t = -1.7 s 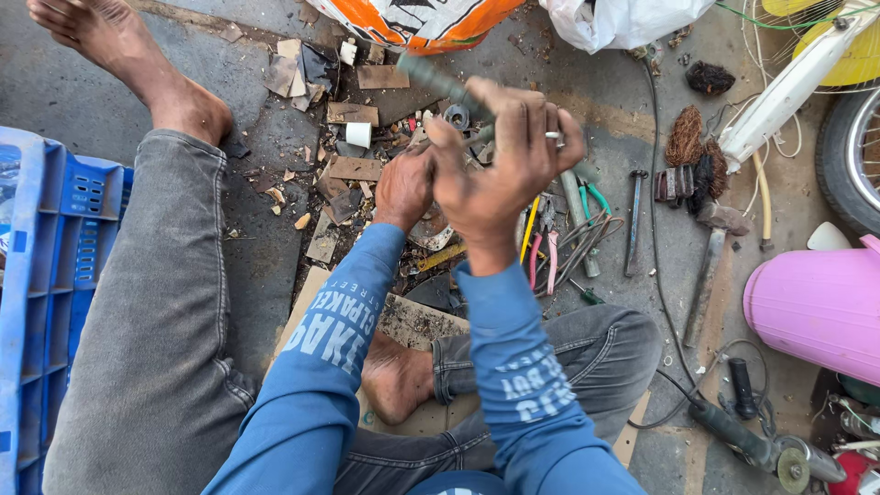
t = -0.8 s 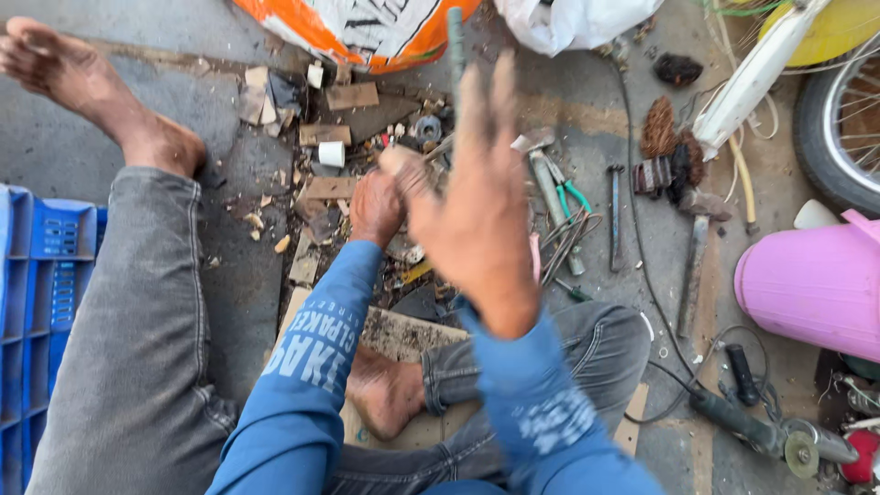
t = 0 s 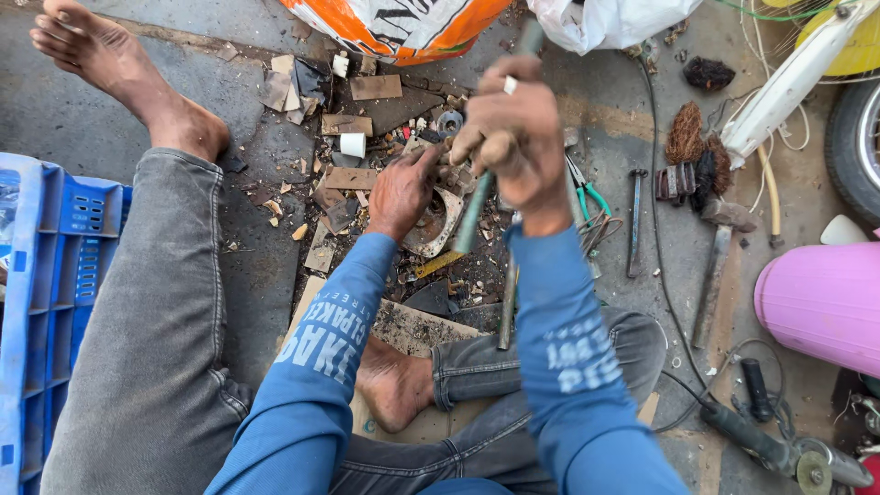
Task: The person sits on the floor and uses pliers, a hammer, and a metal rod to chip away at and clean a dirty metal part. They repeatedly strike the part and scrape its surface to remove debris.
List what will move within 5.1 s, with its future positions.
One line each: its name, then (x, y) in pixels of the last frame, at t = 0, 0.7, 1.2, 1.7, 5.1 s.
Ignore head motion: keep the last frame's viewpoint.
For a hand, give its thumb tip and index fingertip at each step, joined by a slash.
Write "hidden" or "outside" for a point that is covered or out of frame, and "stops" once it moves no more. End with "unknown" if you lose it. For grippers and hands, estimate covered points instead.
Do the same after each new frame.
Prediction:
green T-handle socket wrench: (484, 186) (482, 77) (451, 70) (427, 96) (439, 117)
right hand: (497, 152)/(459, 156) (433, 101)/outside (474, 144)/(469, 43) (390, 175)/(450, 97) (393, 182)/(405, 131)

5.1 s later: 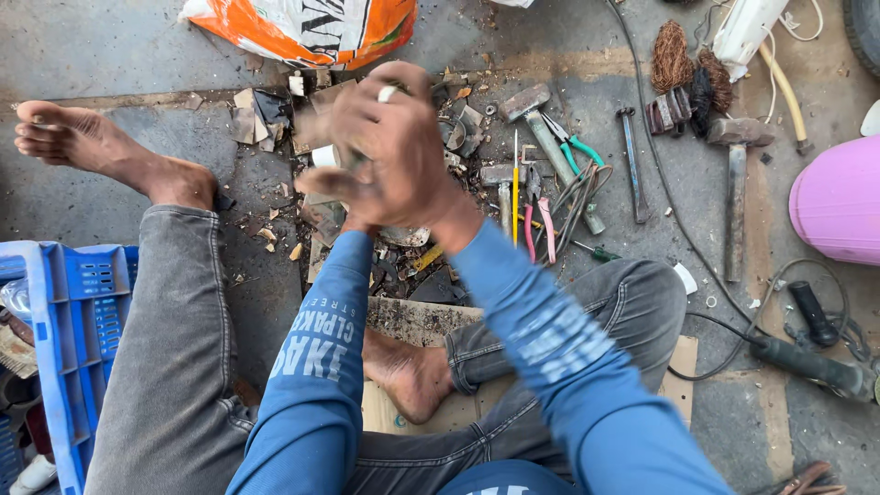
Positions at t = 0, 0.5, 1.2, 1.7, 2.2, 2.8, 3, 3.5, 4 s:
green T-handle socket wrench: (371, 113) (377, 124) (385, 140) (420, 116) (457, 90) (388, 88) (394, 72) (384, 88) (385, 68)
left hand: (383, 155)/(397, 134) (384, 138)/(396, 124) (401, 148)/(391, 134) (394, 142)/(400, 138) (410, 144)/(408, 131) (396, 104)/(399, 90) (404, 102)/(400, 89) (365, 95)/(372, 104) (181, 269)/(152, 231)
right hand: (306, 190)/(319, 137) (314, 118)/(397, 6) (330, 132)/(317, 143) (309, 102)/outside (338, 200)/(361, 178) (371, 136)/(404, 42) (428, 129)/(444, 90) (346, 105)/outside (359, 92)/outside

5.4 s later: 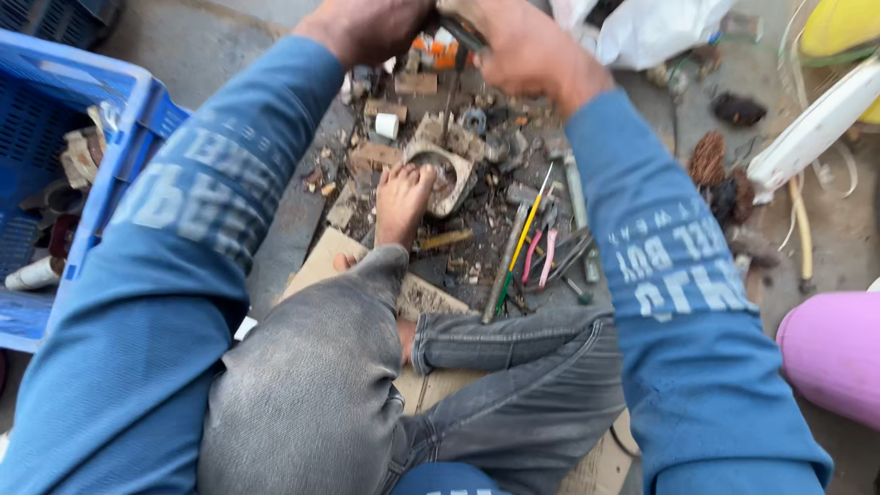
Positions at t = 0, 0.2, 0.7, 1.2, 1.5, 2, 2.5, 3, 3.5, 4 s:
green T-handle socket wrench: (457, 25) (461, 37) (445, 23) (470, 50) (478, 42) (444, 35) (478, 47) (469, 45) (461, 42) (452, 39)
left hand: (425, 16)/(420, 17) (416, 44)/(412, 32) (459, 116)/(426, 119) (479, 78)/(480, 67) (475, 78)/(463, 76) (474, 99)/(472, 83) (474, 80)/(473, 73) (471, 88)/(475, 73) (474, 81)/(479, 73) (456, 82)/(456, 77)
right hand: (483, 55)/(454, 14) (500, 24)/(490, 6) (457, 43)/(454, 9) (492, 97)/(472, 100) (500, 97)/(494, 75) (442, 9)/outside (484, 77)/(532, 99) (363, 93)/(418, 82) (378, 33)/(416, 37) (481, 37)/(514, 12)

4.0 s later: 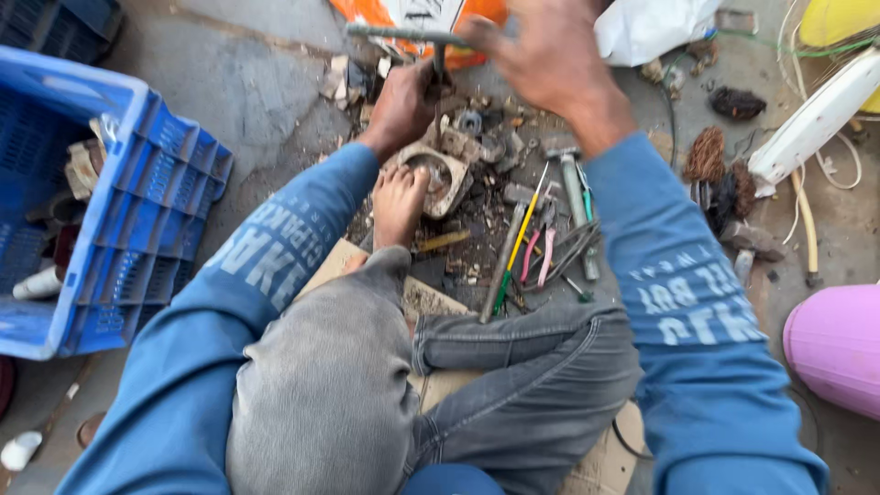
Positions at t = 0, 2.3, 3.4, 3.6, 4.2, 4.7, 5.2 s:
green T-handle socket wrench: (439, 41) (445, 58) (474, 68) (486, 67) (411, 32) (374, 36) (379, 33)
left hand: (446, 84)/(446, 79) (448, 88)/(455, 86) (454, 85)/(454, 83) (456, 68)/(453, 68) (414, 54)/(410, 55) (386, 69)/(387, 66) (388, 70)/(389, 70)

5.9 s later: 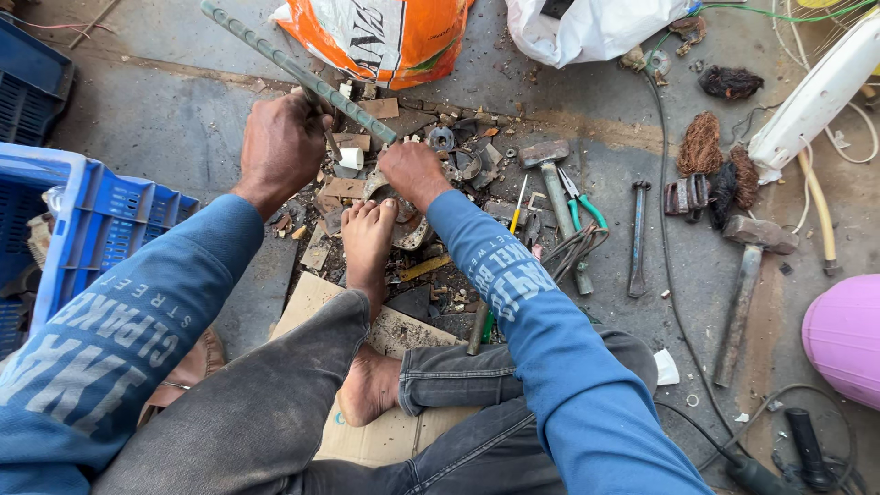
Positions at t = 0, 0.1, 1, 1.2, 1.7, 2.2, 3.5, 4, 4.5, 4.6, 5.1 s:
green T-handle socket wrench: (308, 80) (306, 80) (341, 78) (359, 82) (411, 107) (414, 108) (400, 89) (402, 89) (377, 59) (377, 57) (394, 79)
left hand: (324, 115)/(328, 115) (324, 114)/(328, 116) (359, 118)/(360, 116) (372, 120)/(372, 116) (416, 137)/(411, 140) (412, 139)/(407, 143) (391, 86)/(376, 81) unknown
right hand: (394, 158)/(396, 159) (394, 160)/(394, 159) (629, 21)/(638, 17) (629, 28)/(619, 25) (419, 139)/(411, 94) (423, 133)/(415, 92) (408, 64)/(433, 72) (421, 43)/(446, 71) (413, 184)/(436, 132) (406, 209)/(423, 157) (416, 240)/(413, 191)

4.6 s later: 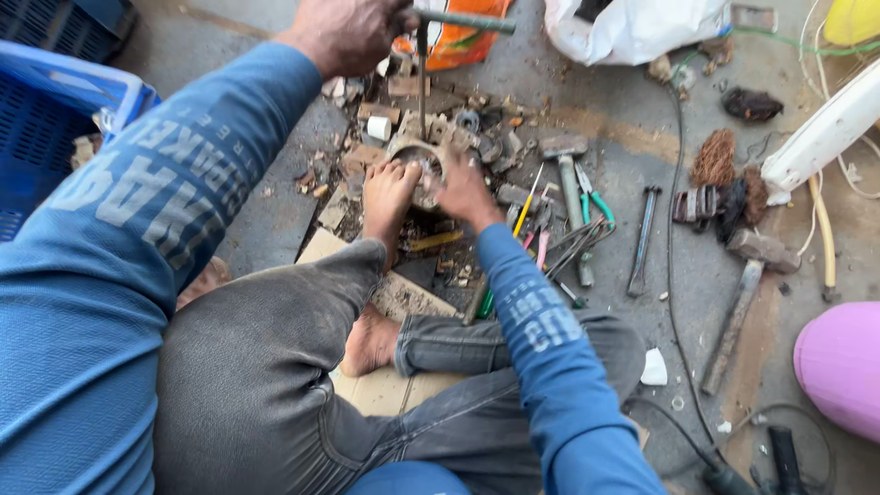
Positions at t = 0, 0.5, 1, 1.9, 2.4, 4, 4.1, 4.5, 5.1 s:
green T-handle socket wrench: (422, 21) (436, 39) (413, 45) (390, 125) (385, 105) (392, 121) (391, 113) (385, 87) (381, 72)
left hand: (407, 23)/(392, 25) (427, 36)/(416, 30) (393, 35)/(366, 41) (387, 140)/(359, 115) (393, 115)/(359, 113) (417, 135)/(382, 97) (417, 122)/(415, 107) (393, 99)/(400, 97) (397, 106)/(403, 106)
right hand: (426, 176)/(449, 129) (432, 207)/(435, 159) (492, 107)/(508, 73) (409, 126)/(429, 135) (410, 78)/(431, 92) unknown

